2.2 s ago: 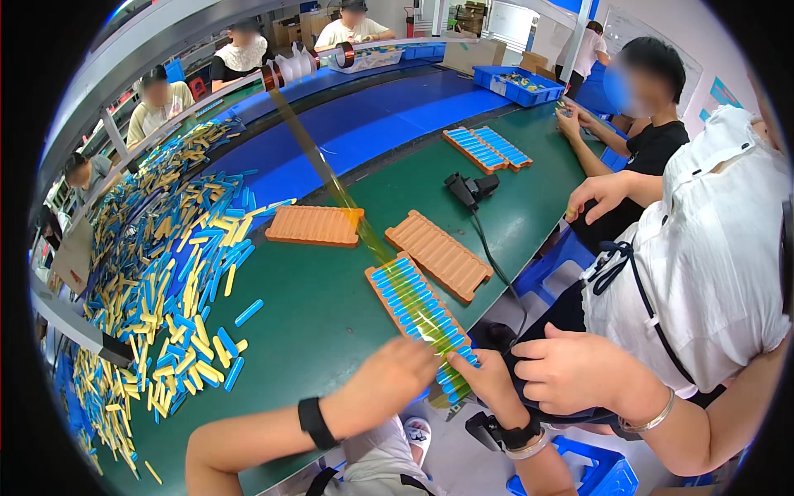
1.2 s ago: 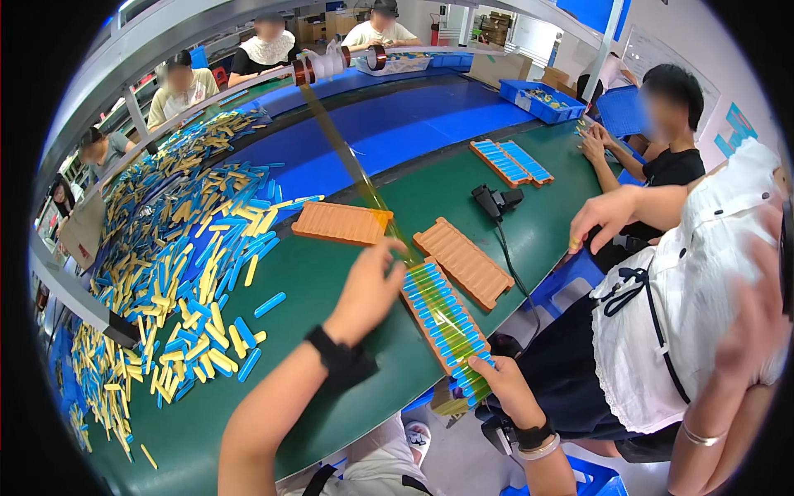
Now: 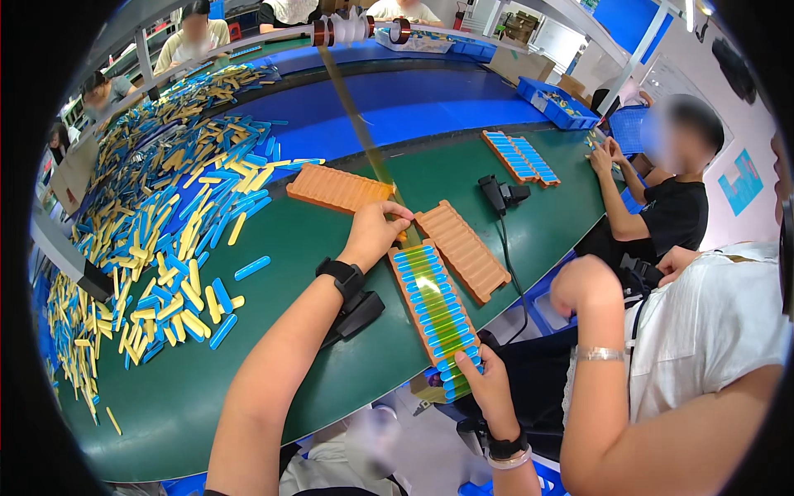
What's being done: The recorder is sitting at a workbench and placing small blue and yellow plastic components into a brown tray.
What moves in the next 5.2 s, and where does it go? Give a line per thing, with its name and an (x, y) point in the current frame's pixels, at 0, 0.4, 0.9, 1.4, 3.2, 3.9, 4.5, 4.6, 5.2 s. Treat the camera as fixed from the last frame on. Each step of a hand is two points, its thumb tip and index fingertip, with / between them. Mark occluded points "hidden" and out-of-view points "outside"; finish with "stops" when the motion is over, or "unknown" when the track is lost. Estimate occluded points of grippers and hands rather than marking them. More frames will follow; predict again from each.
right hand: (457, 353)/(457, 358) (456, 355)/(458, 361) (457, 362)/(463, 347) (459, 360)/(458, 350) (433, 298)/(436, 294) (436, 300)/(439, 299) (432, 253)/(436, 252) (439, 248)/(441, 244) (433, 260)/(435, 255)

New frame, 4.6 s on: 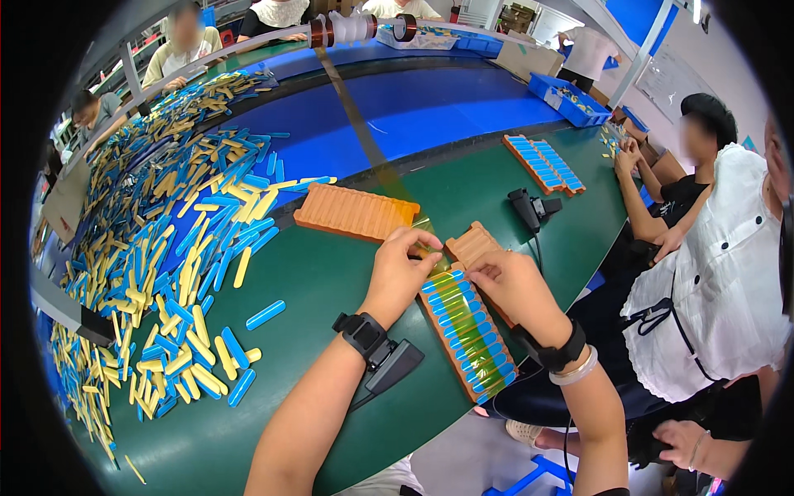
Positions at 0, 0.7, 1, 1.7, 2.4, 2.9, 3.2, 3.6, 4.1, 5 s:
right hand: (471, 277)/(473, 270) (465, 289)/(467, 283) (465, 288)/(468, 284) (503, 378)/(502, 376) (479, 345)/(478, 340) (468, 320)/(469, 314) (462, 310)/(462, 305) (448, 285)/(450, 284) (438, 270)/(436, 269) (496, 377)/(496, 370)

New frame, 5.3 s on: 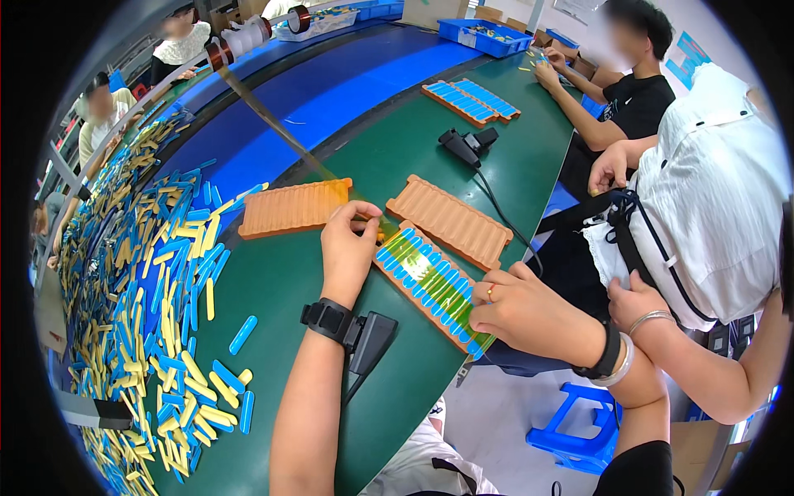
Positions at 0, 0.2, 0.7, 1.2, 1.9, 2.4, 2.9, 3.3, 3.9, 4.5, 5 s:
left hand: (373, 220)/(372, 213) (372, 221)/(373, 215) (375, 222)/(374, 213) (374, 217)/(375, 210) (381, 225)/(385, 218) (373, 221)/(374, 216) (373, 221)/(375, 218) (377, 223)/(378, 218) (379, 220)/(381, 215) (366, 204)/(369, 201) (364, 195)/(367, 192)
right hand: (488, 329)/(484, 328) (459, 299)/(452, 297) (390, 241)/(396, 242) (480, 319)/(487, 319) (401, 237)/(404, 232) (479, 323)/(490, 326) (469, 311)/(475, 312) (442, 287)/(446, 285) (448, 287)/(454, 286) (485, 332)/(492, 310) (483, 327)/(470, 328)

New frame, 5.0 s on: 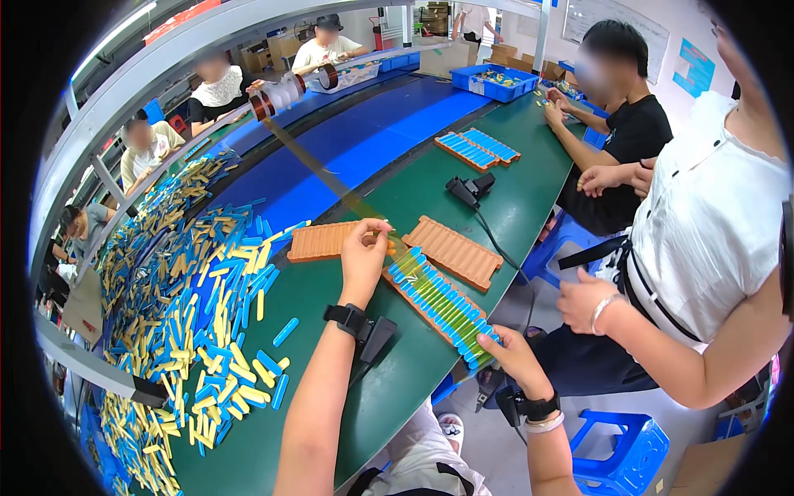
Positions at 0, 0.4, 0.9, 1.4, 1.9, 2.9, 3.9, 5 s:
left hand: (385, 231)/(387, 229) (389, 249)/(388, 243) (396, 255)/(392, 244) (398, 257)/(395, 247) (395, 257)/(391, 246) (392, 257)/(387, 247) (388, 255)/(385, 246) (390, 250)/(386, 243)
right hand: (479, 336)/(471, 339) (479, 336)/(479, 336) (425, 276)/(429, 274) (420, 277)/(422, 272) (412, 279)/(416, 277) (414, 269)/(416, 266) (465, 324)/(467, 322) (405, 255)/(401, 250)

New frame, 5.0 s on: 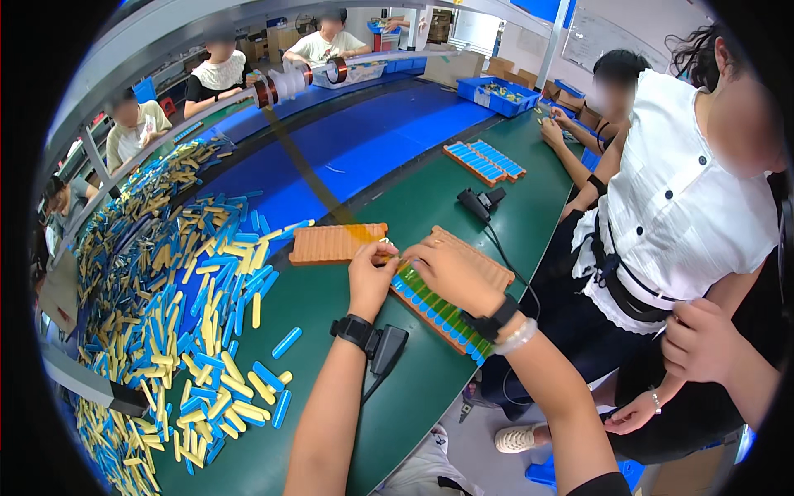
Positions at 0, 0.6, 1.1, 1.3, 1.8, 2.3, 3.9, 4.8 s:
strip of blue components on yellow tape: (442, 312) (447, 310) (444, 307) (451, 300) (454, 308) (452, 313) (496, 249) (485, 261)
brown grooved tray: (437, 309) (437, 309) (437, 309) (437, 309) (437, 309) (437, 309) (433, 309) (366, 370)
brown grooved tray: (469, 260) (469, 260) (469, 260) (469, 260) (469, 260) (469, 260) (469, 260) (414, 327)
left hand: (395, 259)/(392, 250) (410, 243)/(408, 237) (403, 240)/(399, 233) (397, 234)/(391, 226) (393, 232)/(386, 220) (388, 221)/(378, 202) (438, 322)/(421, 285) (405, 371)/(410, 326)
right hand: (415, 265)/(411, 260) (474, 350)/(490, 329) (472, 342)/(478, 338) (478, 339)/(479, 339) (486, 354)/(489, 349) (490, 372)/(499, 360) (506, 257)/(507, 261) (501, 275)/(508, 257)

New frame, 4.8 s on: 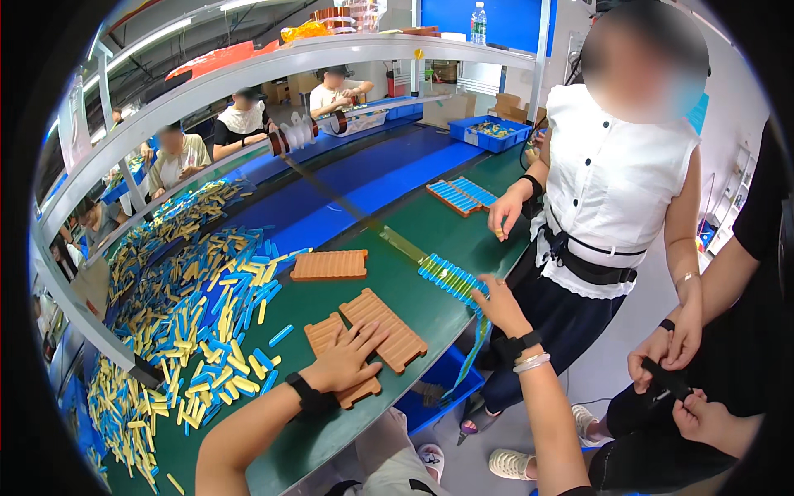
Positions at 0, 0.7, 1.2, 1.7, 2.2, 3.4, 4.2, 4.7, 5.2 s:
brown grooved tray: (342, 361) (303, 392) (268, 406) stops
brown grooved tray: (383, 329) (342, 361) (310, 379) stops
left hand: (379, 369)/(385, 332) (336, 399)/(346, 363) (292, 487)/(304, 455) unknown
right hand: (473, 292)/(482, 277) (436, 425)/(433, 416) (385, 429)/(382, 415) (352, 406)/(354, 386) (353, 404)/(353, 385) (360, 415)/(351, 396) (357, 413)/(348, 396) (353, 412)/(343, 397) (344, 410)/(337, 394)

